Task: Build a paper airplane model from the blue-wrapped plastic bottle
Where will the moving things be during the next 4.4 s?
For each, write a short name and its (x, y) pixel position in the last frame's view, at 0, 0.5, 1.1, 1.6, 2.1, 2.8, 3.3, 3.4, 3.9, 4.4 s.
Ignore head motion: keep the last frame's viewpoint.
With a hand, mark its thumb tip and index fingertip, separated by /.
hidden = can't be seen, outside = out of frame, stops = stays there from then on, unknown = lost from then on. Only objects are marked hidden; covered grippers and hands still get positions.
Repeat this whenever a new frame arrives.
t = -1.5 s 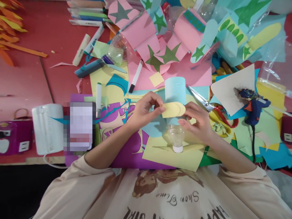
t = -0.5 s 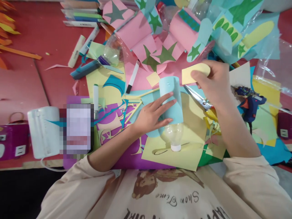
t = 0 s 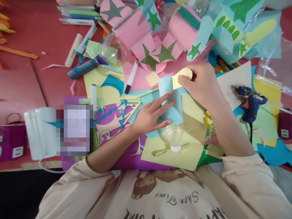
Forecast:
yellow paper tail piece: (182, 78) (181, 78) (180, 78) (180, 78) (179, 80) (170, 83) stops
right hand: (183, 79)/(198, 82) (178, 80)/(196, 83) (175, 79)/(192, 85) (183, 63)/(193, 85) (189, 74)/(184, 80) (178, 82)/(172, 92) (176, 84)/(171, 90) (176, 85)/(168, 88) (179, 80)/(167, 85) (175, 80)/(169, 74)

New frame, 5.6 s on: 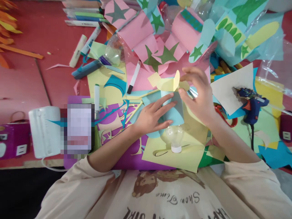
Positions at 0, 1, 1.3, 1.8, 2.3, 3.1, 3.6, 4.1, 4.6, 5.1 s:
yellow paper tail piece: (174, 83) (172, 88) (173, 87) (172, 88) (172, 88) (169, 87) (175, 87) (175, 87) (172, 87) (172, 88)
left hand: (173, 124)/(179, 102) (168, 115)/(170, 93) (168, 115)/(169, 90) (168, 115)/(168, 88) (167, 115)/(170, 89) (167, 115)/(169, 90) (168, 115)/(171, 88) (168, 115)/(170, 87) (169, 117)/(159, 83) (169, 116)/(167, 87)
right hand: (181, 89)/(176, 83) (175, 105)/(171, 91) (175, 105)/(171, 88) (175, 105)/(175, 83) (175, 105)/(173, 85) (174, 105)/(171, 87) (173, 105)/(173, 90) (174, 106)/(171, 89) (173, 105)/(177, 84) (175, 105)/(171, 85)

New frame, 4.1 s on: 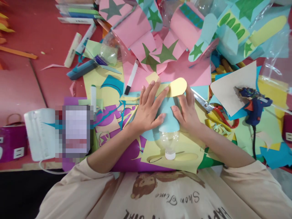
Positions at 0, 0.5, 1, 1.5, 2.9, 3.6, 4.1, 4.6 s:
blue-wrapped plastic bottle: (169, 119) (169, 118) (169, 118) (170, 119) (171, 119) (177, 117) (176, 103) (169, 66)
yellow paper tail piece: (174, 88) (171, 88) (171, 89) (171, 90) (170, 89) (178, 86) (182, 66) (176, 28)
light blue paper wing with yellow edge strip: hidden hidden hidden hidden hidden (154, 104) (149, 97) (124, 76)
left hand: (167, 117)/(169, 88) (168, 119)/(157, 84) (168, 118)/(165, 88) (168, 117)/(163, 88) (167, 116)/(165, 92) (150, 96)/(149, 98) (137, 84)/(135, 81) (155, 104)/(149, 91)
right hand: (173, 107)/(170, 91) (172, 107)/(176, 85) (173, 107)/(170, 86) (170, 109)/(170, 82) (179, 103)/(180, 76) (179, 127)/(192, 95) (181, 116)/(188, 87) (178, 78)/(180, 59)

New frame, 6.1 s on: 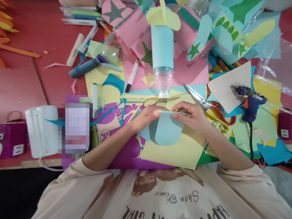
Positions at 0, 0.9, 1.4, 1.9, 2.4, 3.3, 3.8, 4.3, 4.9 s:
light blue paper wing with yellow edge strip: (168, 127) (169, 125) (169, 126) (168, 128) (167, 127) (166, 115) stops
dark blue hot glue gun: (252, 102) (252, 102) (253, 100) (262, 105) (273, 100) (193, 125) (189, 126) (189, 126) (191, 126)
white paper sheet: (230, 86) (230, 86) (230, 86) (238, 84) (230, 83) stops
left hand: (163, 110)/(169, 121) (172, 115)/(168, 122) (172, 116)/(166, 123) (173, 117)/(167, 123) (172, 117)/(168, 123) (165, 111)/(173, 103) stops
right hand: (171, 115)/(171, 115) (252, 106)/(259, 105) (237, 106)/(251, 105) (247, 99)/(253, 106) (255, 100)/(255, 101) (184, 130)/(184, 133) (178, 132)/(180, 135) (179, 131)/(184, 138) (181, 131)/(186, 138)

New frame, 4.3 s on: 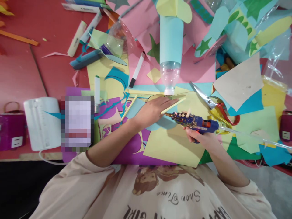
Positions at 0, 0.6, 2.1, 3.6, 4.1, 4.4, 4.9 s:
dark blue hot glue gun: (198, 124) (200, 124) (204, 120) (211, 118) (214, 116) (216, 116) (219, 115)
right hand: (184, 129)/(188, 136) (186, 129)/(190, 136) (189, 125)/(193, 134) (197, 121)/(199, 130) (198, 119)/(201, 128) (201, 119)/(203, 129) (203, 118)/(202, 122)

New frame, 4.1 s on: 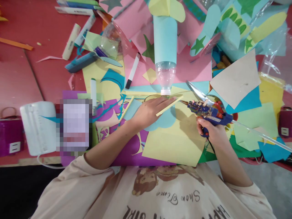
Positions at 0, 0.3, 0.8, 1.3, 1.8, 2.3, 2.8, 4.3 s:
dark blue hot glue gun: (211, 115) (213, 114) (216, 114) (213, 115) (215, 114) (216, 113) (266, 97) (263, 101)
left hand: (166, 108)/(176, 99) (167, 108)/(175, 99) (167, 109)/(175, 99) (167, 108)/(175, 99) (166, 108)/(175, 99) (168, 111)/(178, 102) (170, 109)/(162, 113) unknown
right hand: (196, 119)/(199, 127) (198, 118)/(201, 128) (200, 117)/(200, 121) (198, 118)/(200, 126) (200, 117)/(201, 127) (201, 116)/(200, 124) (275, 97)/(267, 101) (188, 122)/(181, 118)

